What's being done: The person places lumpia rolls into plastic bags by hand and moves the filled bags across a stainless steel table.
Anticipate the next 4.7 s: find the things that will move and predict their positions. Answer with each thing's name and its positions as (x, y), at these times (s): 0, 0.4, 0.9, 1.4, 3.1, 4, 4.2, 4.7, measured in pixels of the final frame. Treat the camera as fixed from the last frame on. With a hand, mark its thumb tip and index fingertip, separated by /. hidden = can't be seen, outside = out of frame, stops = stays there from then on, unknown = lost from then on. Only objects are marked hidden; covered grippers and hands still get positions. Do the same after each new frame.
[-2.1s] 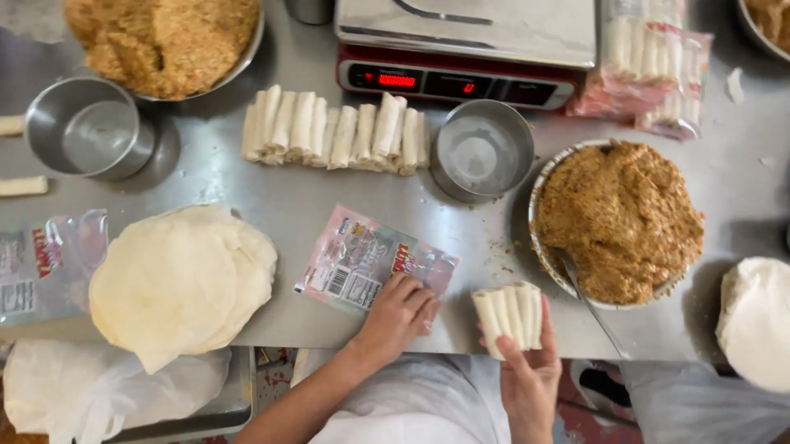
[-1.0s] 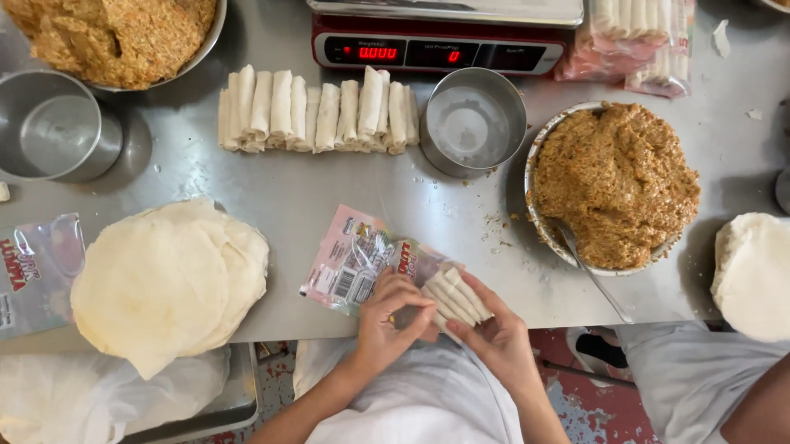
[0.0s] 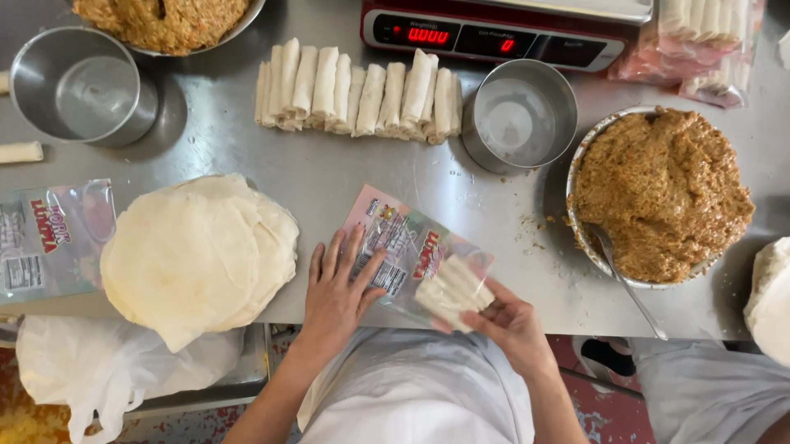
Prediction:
pink printed plastic lumpia bag: (411, 257) (414, 261) (428, 225) (453, 256) (504, 250) (451, 268) (408, 258) (330, 267)
bunch of white lumpia rolls: (453, 294) (439, 293) (471, 275) (474, 268) (502, 239) (434, 265) (379, 259) (308, 273)
left hand: (387, 290)/(385, 252) (392, 309)/(380, 251) (401, 290)/(399, 282) (390, 246)/(401, 257) (542, 376)/(514, 356) (434, 261)/(433, 232) (362, 254)/(362, 231) (277, 270)/(275, 235)
right hand: (469, 319)/(476, 272) (451, 309)/(453, 264) (482, 311)/(498, 246) (462, 325)/(474, 256) (476, 300)/(525, 252) (471, 297)/(476, 276) (449, 308)/(441, 252) (415, 100)/(434, 81)

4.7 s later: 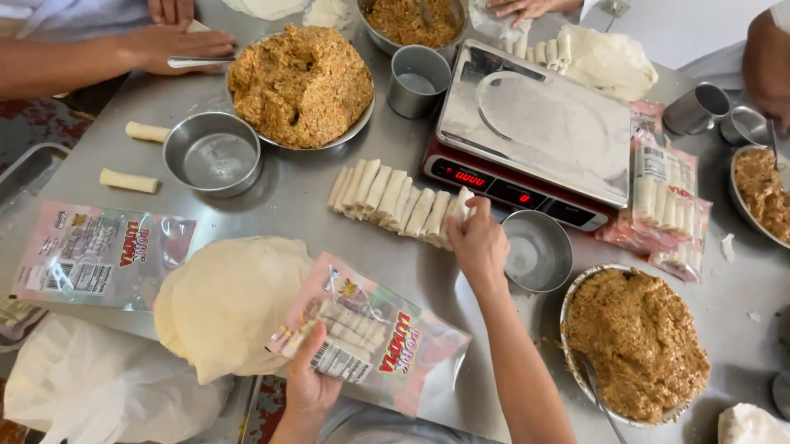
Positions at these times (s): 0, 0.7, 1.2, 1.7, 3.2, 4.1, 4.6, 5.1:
pink printed plastic lumpia bag: (368, 334) (404, 321) (417, 312) (438, 349) stops
bunch of white lumpia rolls: (348, 335) (395, 312) (408, 304) (434, 354) (462, 333) (451, 332) (471, 327) (471, 327)
single white lumpia roll: (458, 210) (533, 260) (488, 373) (516, 400) hidden hidden hidden hidden
bunch of four white lumpia rolls: hidden hidden hidden hidden hidden hidden (424, 204) (488, 334)
left hand: (328, 326)/(328, 297) (360, 307)/(371, 292) (365, 296)/(382, 280) (397, 343)/(425, 325) (396, 322)/(400, 311) (397, 302)/(393, 293) (416, 217)/(417, 213) (480, 233)/(463, 232)
right hand: (454, 219)/(470, 209) (547, 255)/(550, 244) (508, 392)/(508, 370) (482, 376)/(484, 365) (445, 399)/(429, 375) (451, 377)/(455, 360) (534, 407)/(525, 392) (485, 348)/(500, 316)

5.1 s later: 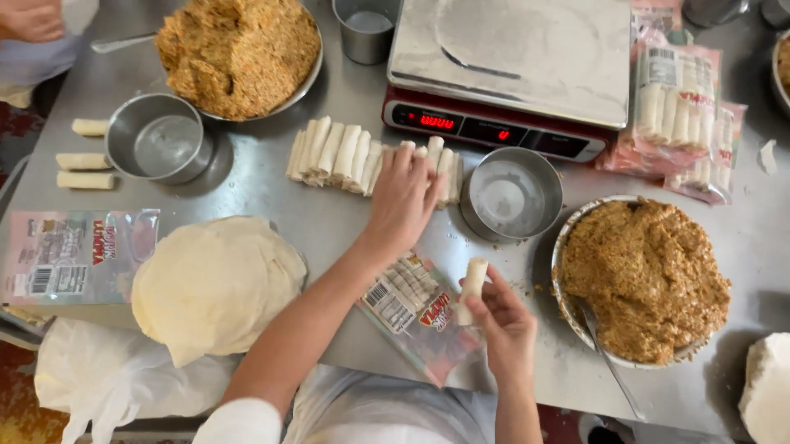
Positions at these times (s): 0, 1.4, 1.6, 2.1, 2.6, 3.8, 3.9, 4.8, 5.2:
bunch of four white lumpia rolls: (470, 290) (486, 278) (485, 272) (432, 279) (455, 276) (436, 288) (438, 290) (431, 317) (427, 322)
left hand: (446, 183)/(428, 184) (367, 137)/(342, 142) (333, 131)/(327, 138) (415, 279)/(433, 253) (416, 253)/(415, 217) (414, 286)/(427, 256) (410, 289)/(427, 256) (406, 310)/(433, 279) (393, 319)/(418, 266)
right hand: (467, 305)/(484, 269) (489, 293)/(512, 261) (486, 290)/(514, 256) (442, 301)/(468, 262) (454, 289)/(486, 255) (447, 304)/(484, 264) (447, 306)/(485, 265) (440, 331)/(475, 287) (420, 344)/(474, 297)

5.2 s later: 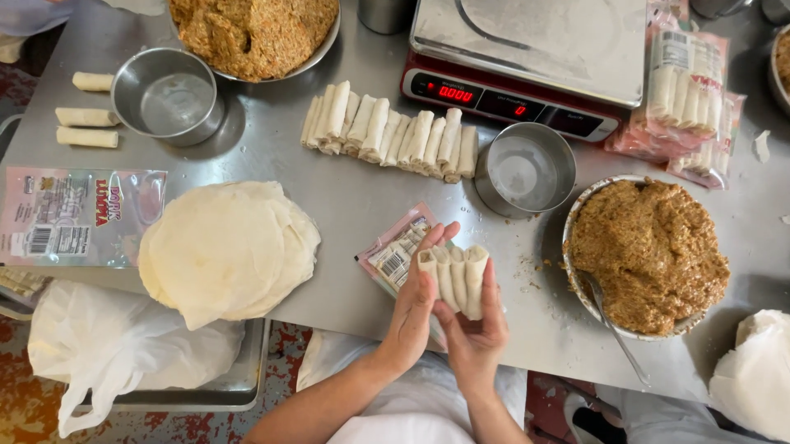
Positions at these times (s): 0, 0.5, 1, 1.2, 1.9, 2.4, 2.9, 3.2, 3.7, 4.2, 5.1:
pink printed plastic lumpia bag: (407, 261) (437, 274) (434, 271) (435, 269) (421, 270) (425, 256) (425, 256) (425, 256) (425, 256) (425, 256) (420, 268)
bunch of four white lumpia rolls: (454, 279) (499, 351) (469, 326) (444, 301) (432, 298) stops
pair of white lumpia rolls: hidden hidden hidden hidden hidden (434, 177) (469, 252) (464, 243) (432, 230) (454, 254) (465, 356)
left hand: (424, 274)/(442, 228) (378, 277)/(383, 251) (375, 275)/(382, 255) (376, 276)/(384, 260) (403, 203)/(401, 191) (420, 188)/(412, 189) (384, 117)/(369, 114) (355, 111)/(348, 94) (430, 235)/(430, 197) (453, 266)/(432, 205) (427, 328)/(444, 284)
right hand: (436, 308)/(490, 264) (491, 378)/(518, 342) (475, 353)/(484, 315) (451, 333)/(463, 296) (439, 319)/(445, 279) (501, 275)/(514, 249) (482, 258)/(485, 227) (472, 252)/(477, 219) (440, 258)/(450, 224) (461, 262)/(466, 231) (468, 376)/(445, 350)

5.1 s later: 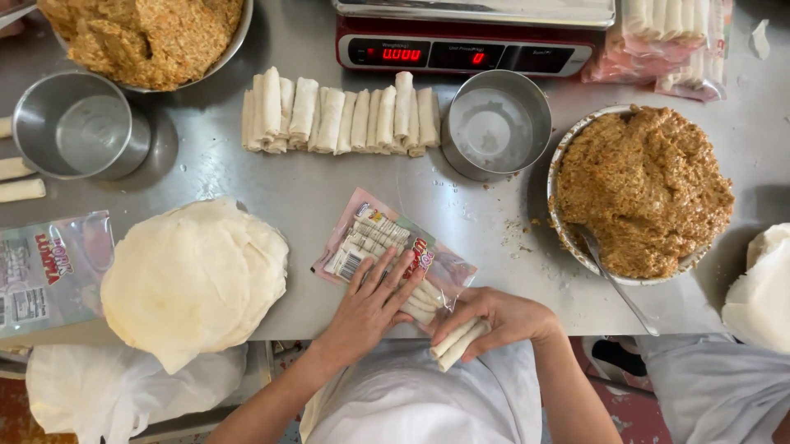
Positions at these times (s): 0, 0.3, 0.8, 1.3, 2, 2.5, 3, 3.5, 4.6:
pink printed plastic lumpia bag: (395, 259) (391, 262) (391, 263) (397, 263) (394, 262) (399, 265) (415, 275) outside outside
bunch of white lumpia rolls: (372, 243) (372, 243) (372, 243) (372, 243) (372, 243) (372, 243) (373, 257) outside outside
bunch of four white lumpia rolls: (420, 300) (420, 300) (420, 300) (420, 300) (420, 300) (420, 300) (431, 297) outside outside
pair of white lumpia rolls: (458, 342) (459, 345) (467, 302) (467, 285) (439, 268) (439, 268) (457, 268) outside outside
left hand: (416, 317)/(425, 270) (416, 317)/(420, 272) (414, 321)/(414, 275) (359, 290)/(349, 259) (340, 290)/(336, 266) (338, 288)/(338, 268) (339, 292)/(327, 263) (335, 283)/(328, 262) (338, 292)/(354, 298)
right hand: (462, 364)/(435, 342) (462, 360)/(436, 339) (454, 310)/(476, 286) (472, 305)/(505, 272) (474, 296)/(480, 280) (479, 303)/(457, 290) (480, 273)/(470, 302) (510, 12)/(477, 33) outside/(454, 39)

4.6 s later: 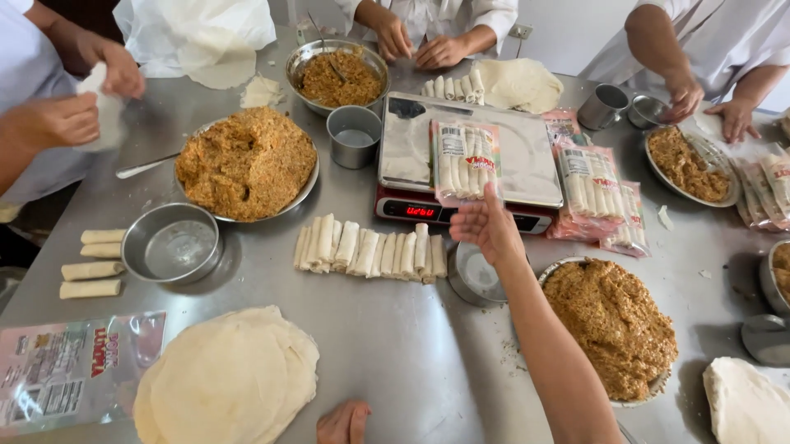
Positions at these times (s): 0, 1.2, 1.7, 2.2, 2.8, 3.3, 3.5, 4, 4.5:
pink printed plastic lumpia bag: (465, 162) (642, 196) (640, 215) stops
pink printed plastic lumpia bag: (72, 370) (72, 370) (72, 370) (72, 370) (71, 373) (382, 392) outside (416, 385) (407, 420)
bunch of white lumpia rolls: (463, 143) (642, 182) (638, 190) hidden hidden hidden hidden hidden hidden
bunch of four white lumpia rolls: (462, 178) (637, 208) (636, 218) hidden hidden hidden hidden hidden hidden
right hand: (488, 185)/(460, 209) (652, 217)/(637, 227) (666, 222)/(636, 245) (599, 327)/(591, 328) (446, 420)/(440, 430) (420, 423)/(415, 402) (464, 437)/(446, 439) (467, 392)/(461, 383) (470, 438)/(474, 403)

